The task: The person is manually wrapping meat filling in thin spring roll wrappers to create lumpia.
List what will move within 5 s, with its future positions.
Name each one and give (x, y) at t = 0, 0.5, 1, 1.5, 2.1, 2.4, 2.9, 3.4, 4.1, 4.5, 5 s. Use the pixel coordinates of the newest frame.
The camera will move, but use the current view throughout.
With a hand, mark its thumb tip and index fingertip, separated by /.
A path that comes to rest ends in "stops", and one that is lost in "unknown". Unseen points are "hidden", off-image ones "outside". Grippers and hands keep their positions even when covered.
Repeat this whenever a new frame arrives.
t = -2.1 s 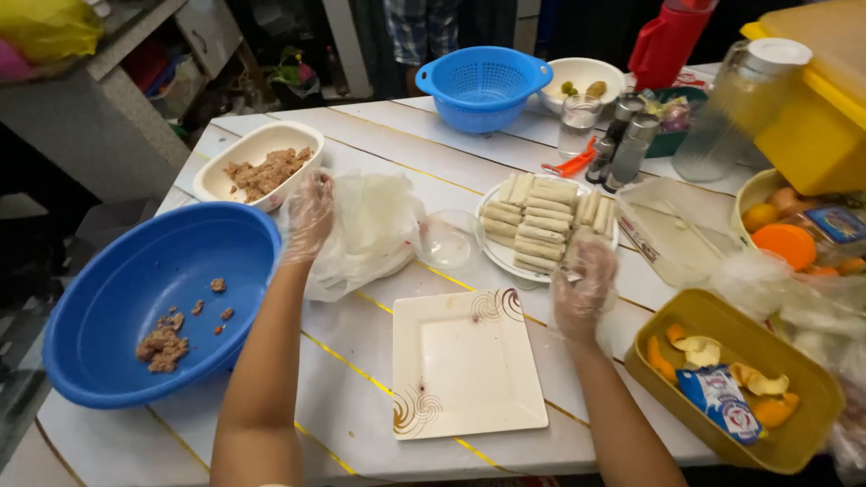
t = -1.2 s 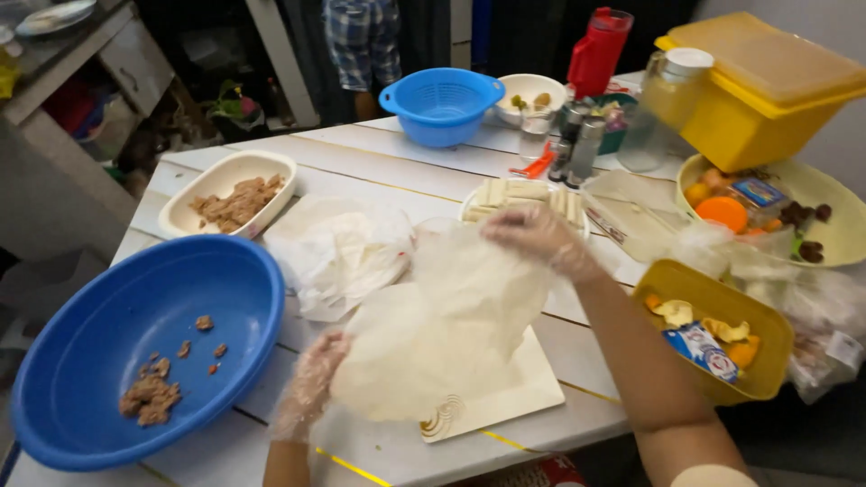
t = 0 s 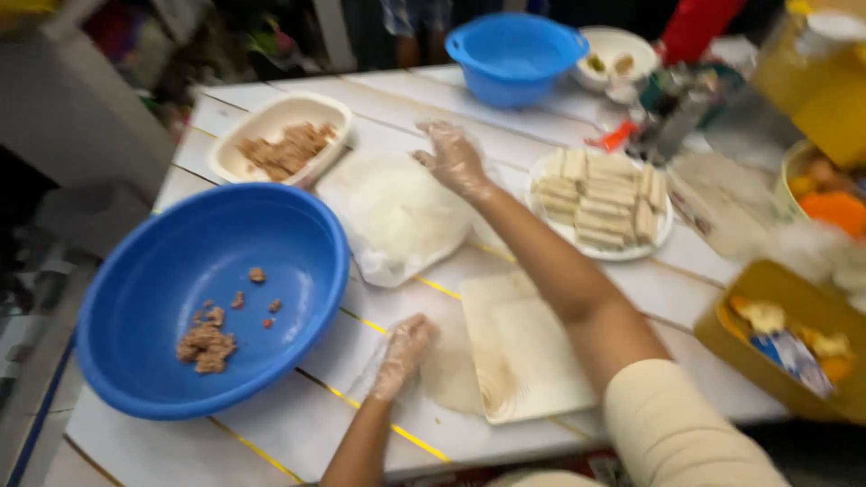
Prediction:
thin spring roll wrapper: (463, 363) (458, 362) (497, 391) (517, 330) (579, 378) (534, 320) (571, 380) (528, 338) (516, 355) (515, 341) (518, 340)
left hand: (432, 330)/(436, 332) (448, 340)/(447, 328) (496, 350)/(494, 338) (461, 300)/(469, 297) (531, 376)/(530, 364) (478, 304)/(484, 301) (545, 361)/(520, 311) (473, 343)/(476, 343) (470, 323)/(468, 322) (461, 331)/(453, 329) (467, 326)/(463, 326)
right hand: (418, 153)/(417, 126) (576, 323)/(580, 276) (548, 388)/(532, 334) (573, 295)/(572, 287) (585, 350)/(580, 342) (583, 287)/(575, 279) (580, 328)/(573, 324) (589, 334)/(583, 331) (557, 325)/(561, 318) (548, 296)/(542, 285) (544, 293)/(534, 277)

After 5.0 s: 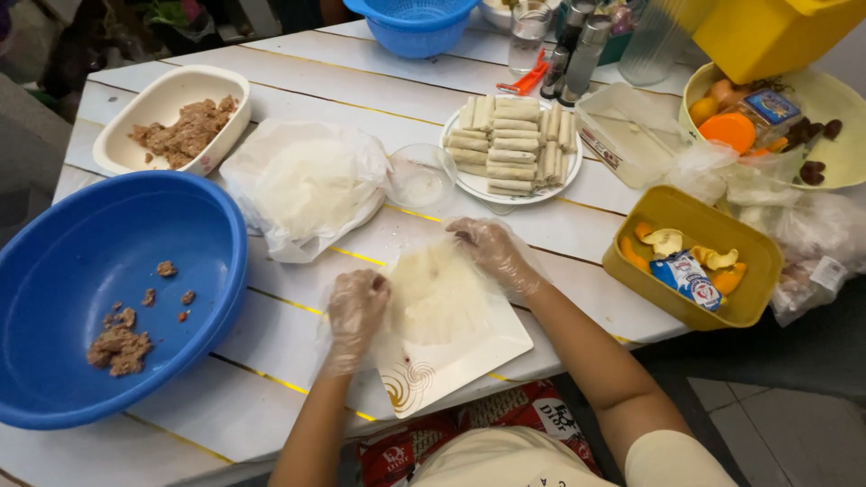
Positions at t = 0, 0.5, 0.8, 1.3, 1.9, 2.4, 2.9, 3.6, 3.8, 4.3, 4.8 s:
thin spring roll wrapper: (437, 294) (434, 298) (430, 297) (437, 300) (440, 303) (441, 306) (410, 291) stops
portion of meat filling: hidden hidden hidden hidden hidden hidden hidden (145, 304) (114, 327) (145, 305) (140, 303)
left hand: (385, 287)/(381, 288) (379, 307)/(378, 300) (374, 305)/(370, 288) (414, 335)/(413, 326) (411, 352)/(410, 349) (293, 324)/(263, 304) outside outside outside outside outside
right hand: (456, 245)/(445, 230) (460, 247)/(453, 244) (462, 247)/(457, 244) (460, 261)/(456, 252) (463, 264)/(452, 261) (468, 254)/(456, 250) (386, 224)/(377, 226) (162, 313)/(156, 299) (141, 344)/(107, 332) (134, 300)/(132, 298) (143, 310)/(149, 301)

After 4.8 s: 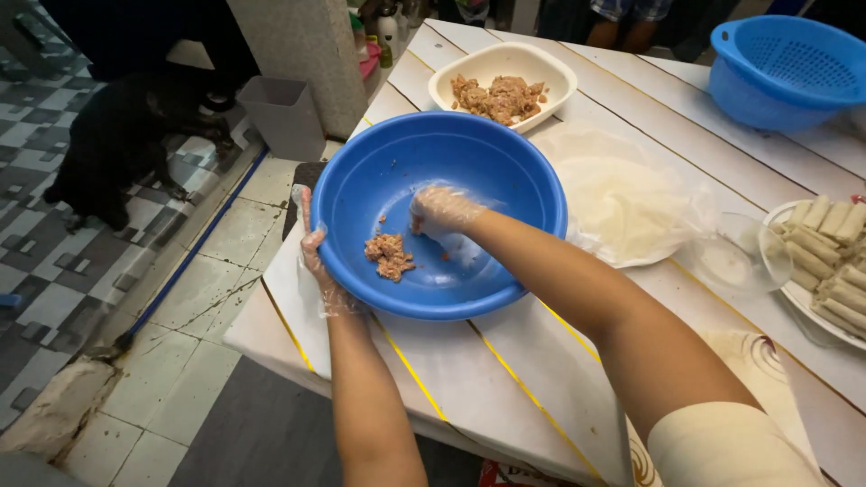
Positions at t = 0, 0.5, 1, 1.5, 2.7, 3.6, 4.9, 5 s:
left hand: (318, 231)/(302, 189) (324, 230)/(308, 189) (329, 229)/(310, 185) (325, 232)/(310, 189) (327, 231)/(312, 188) (327, 231)/(313, 189) (333, 236)/(317, 193) (336, 235)/(323, 190)
right hand: (417, 230)/(422, 225) (418, 237)/(419, 233) (413, 220)/(416, 221) (421, 222)/(415, 208) (418, 231)/(424, 224) (417, 242)/(416, 232) (424, 240)/(427, 233) (422, 232)/(427, 227)

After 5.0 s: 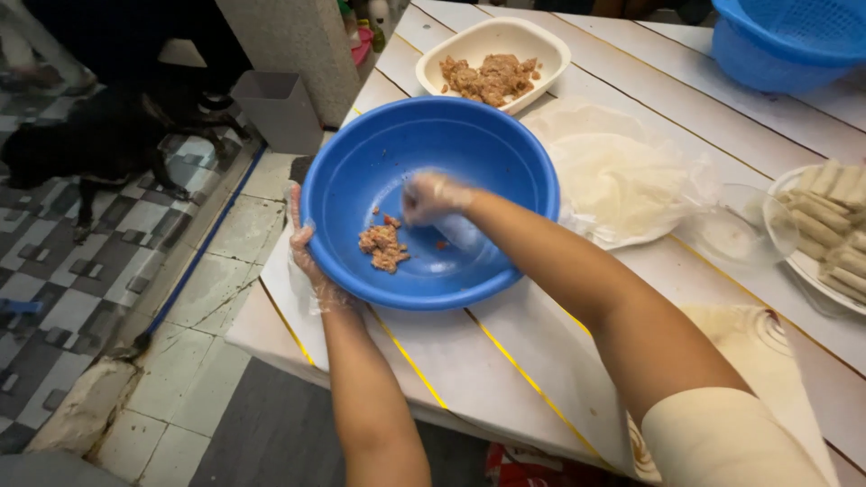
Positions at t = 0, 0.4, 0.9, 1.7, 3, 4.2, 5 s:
thin spring roll wrapper: (724, 338) (724, 338) (724, 338) (695, 382) (706, 380) stops
portion of meat filling: (410, 210) (665, 205) (769, 365) (865, 446) (712, 438) (754, 426) (715, 435)
small lump of meat filling: hidden hidden hidden hidden hidden (633, 369) (619, 328)
left hand: (309, 230)/(295, 184) (533, 303)/(539, 264) (634, 425)/(639, 400) (626, 436)/(634, 424) (698, 442)/(680, 416) (666, 380)/(657, 366) (659, 415)/(673, 400)
right hand: (404, 220)/(410, 214) (651, 224)/(658, 211) (769, 378)/(778, 352) (864, 459)/outside (728, 461)/(730, 441) (738, 426)/(739, 415) (727, 445)/(723, 411)

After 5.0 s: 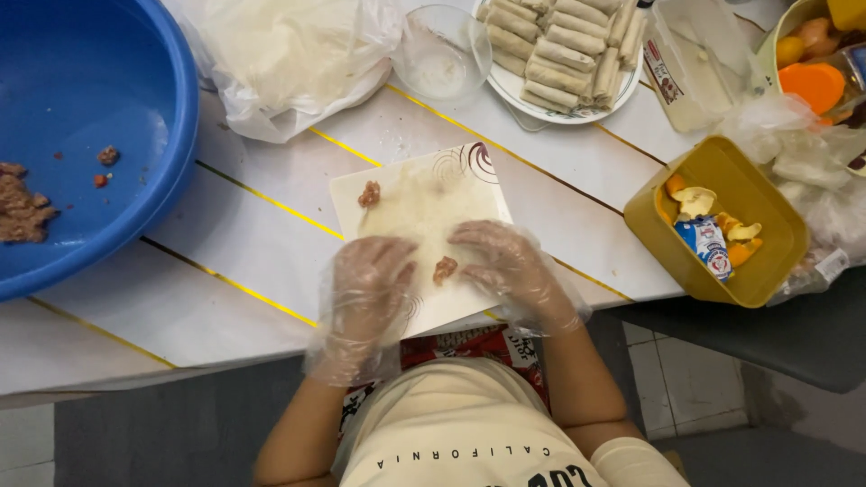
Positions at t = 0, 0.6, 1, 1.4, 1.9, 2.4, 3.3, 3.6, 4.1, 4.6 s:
left hand: (411, 266)/(417, 249) (430, 262)/(430, 263) (433, 265)/(429, 268) (438, 265)/(432, 265) (429, 262)/(427, 261) (439, 263)/(428, 265) (441, 270)/(437, 260) (440, 267)/(435, 259) (429, 271)/(428, 267) (367, 192)/(365, 190)
right hand: (454, 274)/(448, 244) (435, 272)/(434, 256) (437, 282)/(433, 268) (440, 274)/(434, 260) (450, 261)/(440, 248) (443, 262)/(439, 254) (451, 265)/(445, 246) (448, 270)/(440, 248) (449, 264)/(437, 260) (470, 255)/(466, 231)

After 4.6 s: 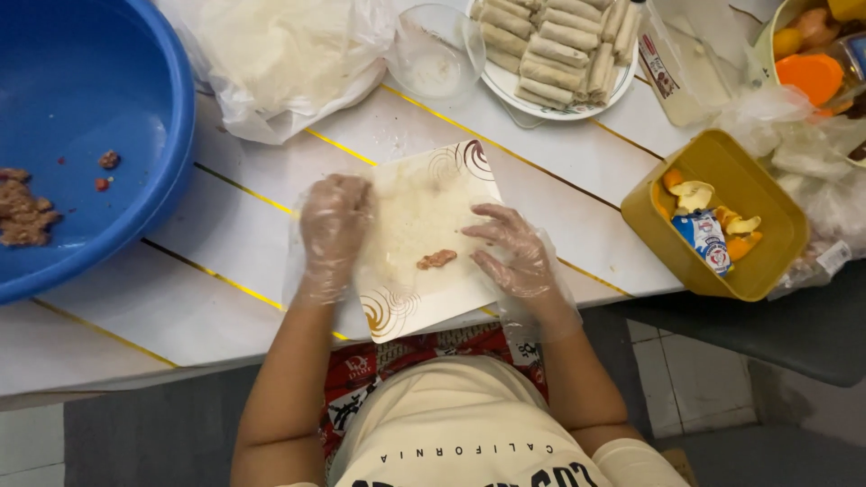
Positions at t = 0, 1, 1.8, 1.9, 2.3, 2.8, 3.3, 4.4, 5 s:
small lump of meat filling: (363, 198) (427, 275) (427, 273) (427, 273) hidden hidden hidden hidden hidden
left hand: (367, 195)/(365, 192) (440, 275)/(431, 263) (444, 274)/(434, 259) (439, 274)/(428, 260) (430, 267)/(433, 261) (419, 267)/(425, 266) (435, 273)/(432, 267) (429, 275)/(425, 271) (441, 268)/(437, 262)
right hand: (467, 255)/(464, 232) (442, 288)/(441, 272) (433, 282)/(429, 268) (436, 281)/(435, 270) (467, 257)/(469, 240) (451, 265)/(445, 255) (445, 269)/(439, 259) (436, 267)/(437, 259) (456, 258)/(454, 246)

